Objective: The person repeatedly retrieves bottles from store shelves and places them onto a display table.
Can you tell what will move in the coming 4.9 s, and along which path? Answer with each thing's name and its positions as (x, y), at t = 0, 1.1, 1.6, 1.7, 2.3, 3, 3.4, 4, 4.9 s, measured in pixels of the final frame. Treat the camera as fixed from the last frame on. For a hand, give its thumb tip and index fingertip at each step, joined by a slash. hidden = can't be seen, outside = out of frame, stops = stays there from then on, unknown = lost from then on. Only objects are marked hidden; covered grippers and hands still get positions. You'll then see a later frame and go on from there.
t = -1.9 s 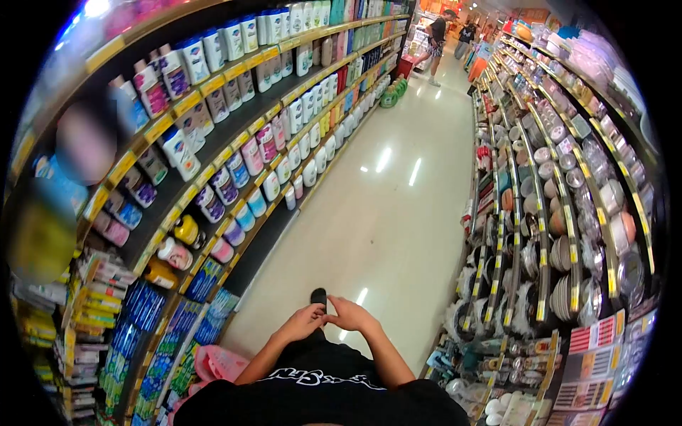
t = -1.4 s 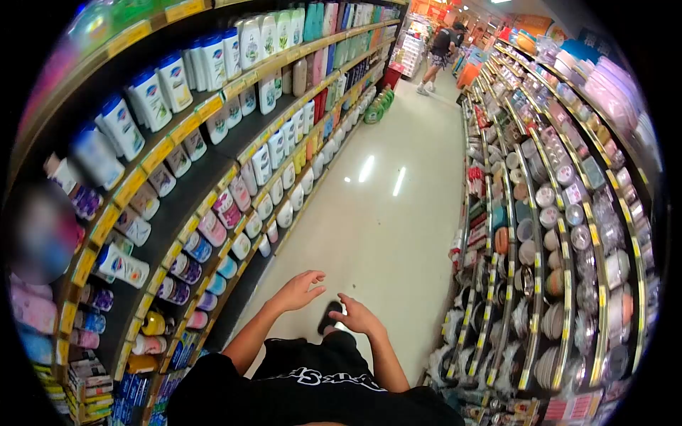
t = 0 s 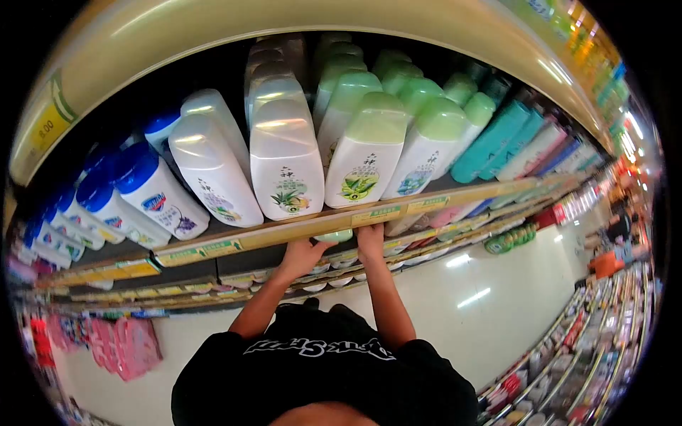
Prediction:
white body wash bottle with light green cap: (334, 235) outside outside outside hidden hidden hidden hidden hidden
left hand: (334, 241)/(329, 224) (279, 419)/(259, 413) outside outside outside unknown
right hand: (359, 214)/(365, 205) (252, 387)/(243, 381) outside outside outside unknown

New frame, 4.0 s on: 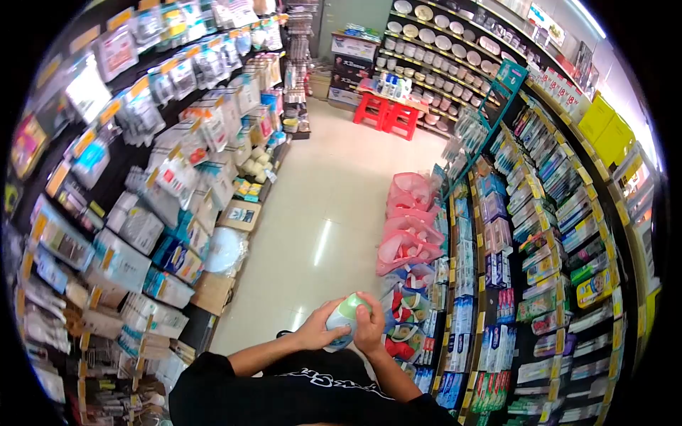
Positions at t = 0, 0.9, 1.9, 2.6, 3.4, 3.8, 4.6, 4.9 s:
white body wash bottle with light green cap: (343, 321) (402, 65) (411, 45) (414, 48) (417, 61) (414, 60) (398, 27) hidden
left hand: (348, 328)/(348, 297) (386, 124)/(379, 120) (401, 78)/(398, 78) (411, 76)/(411, 75) (413, 84)/(410, 82) (412, 81)/(410, 80) (407, 26)/(404, 25) (401, 26)/(400, 27)
right hand: (359, 306)/(358, 294) (387, 114)/(385, 110) (401, 72)/(401, 73) (411, 71)/(412, 71) (412, 80)/(412, 80) (408, 83)/(409, 83) (394, 82)/(395, 79) (372, 86)/(366, 84)

